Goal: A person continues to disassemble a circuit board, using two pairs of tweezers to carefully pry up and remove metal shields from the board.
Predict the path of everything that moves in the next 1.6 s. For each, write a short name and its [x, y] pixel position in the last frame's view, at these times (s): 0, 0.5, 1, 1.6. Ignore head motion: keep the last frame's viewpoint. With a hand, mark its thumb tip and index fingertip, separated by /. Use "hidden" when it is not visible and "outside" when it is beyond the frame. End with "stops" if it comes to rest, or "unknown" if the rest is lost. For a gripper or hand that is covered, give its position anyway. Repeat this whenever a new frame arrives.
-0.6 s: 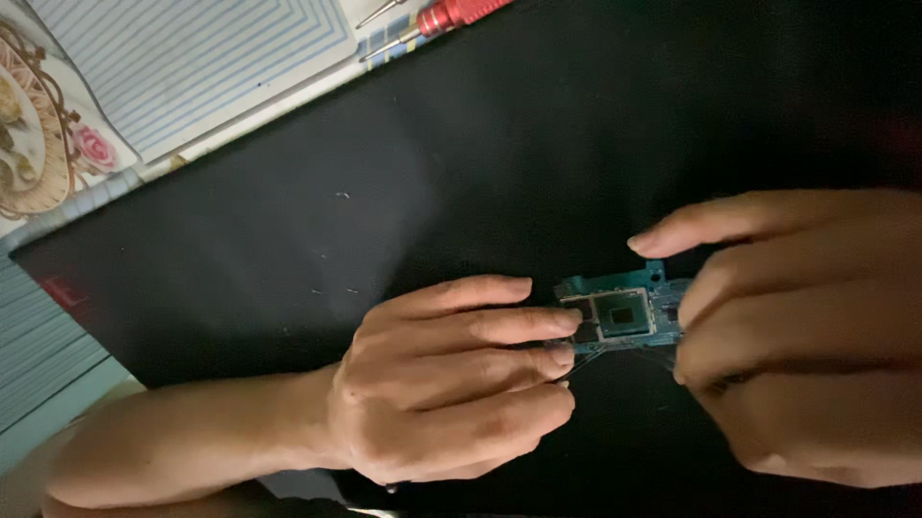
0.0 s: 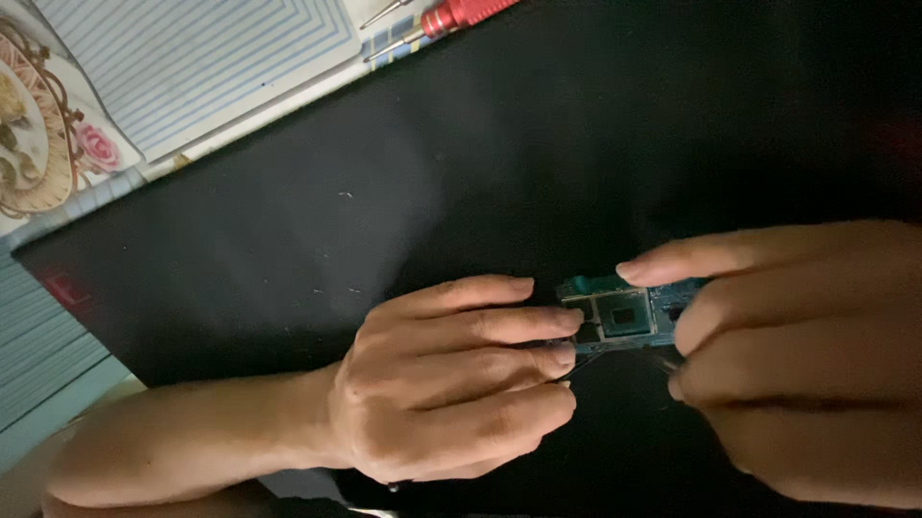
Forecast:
metal tweezers: hidden [816, 456] outside outside
metal tweezers: [571, 373] outside outside outside
left hand: [553, 409]/[558, 402] [527, 481]/[543, 461] [518, 486]/[529, 505] [519, 498]/[518, 517]

